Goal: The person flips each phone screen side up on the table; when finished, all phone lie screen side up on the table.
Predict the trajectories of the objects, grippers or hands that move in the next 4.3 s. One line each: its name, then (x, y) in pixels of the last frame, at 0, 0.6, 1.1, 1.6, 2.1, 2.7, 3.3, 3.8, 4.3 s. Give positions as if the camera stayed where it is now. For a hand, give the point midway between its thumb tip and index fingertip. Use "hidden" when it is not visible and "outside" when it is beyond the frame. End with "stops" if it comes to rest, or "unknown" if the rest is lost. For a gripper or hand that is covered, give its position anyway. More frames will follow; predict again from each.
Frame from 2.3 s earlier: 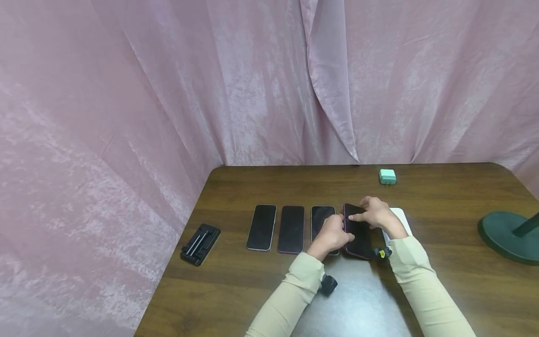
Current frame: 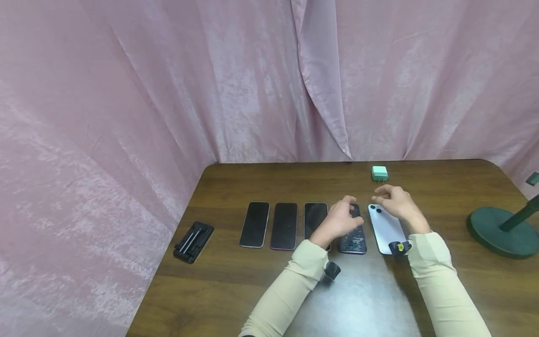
left hand: (356, 209) (380, 223) (386, 234) (385, 237) (383, 238) (385, 238) (387, 240) (388, 233) (386, 227)
right hand: (371, 194) (381, 201) (384, 202) (386, 202) (384, 203) (389, 202) (390, 203) (389, 200) (383, 201)

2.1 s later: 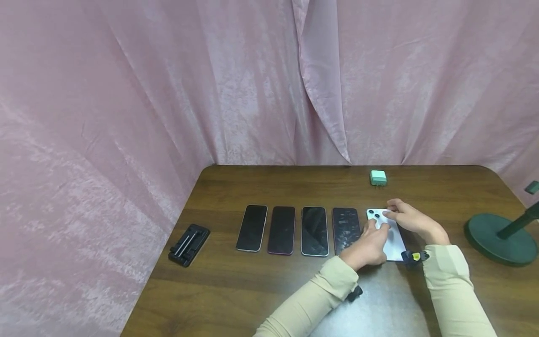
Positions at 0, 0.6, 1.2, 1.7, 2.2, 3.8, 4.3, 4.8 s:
pale blue phone: (387, 235) (389, 234) (391, 234) (388, 230) (383, 230) (373, 227) (382, 232) (384, 234)
left hand: (382, 243) (383, 243) (385, 245) (387, 238) (384, 232) (373, 228) unknown
right hand: (382, 208) (388, 206) (389, 207) (388, 205) (382, 206) (368, 211) (374, 214) (382, 218)

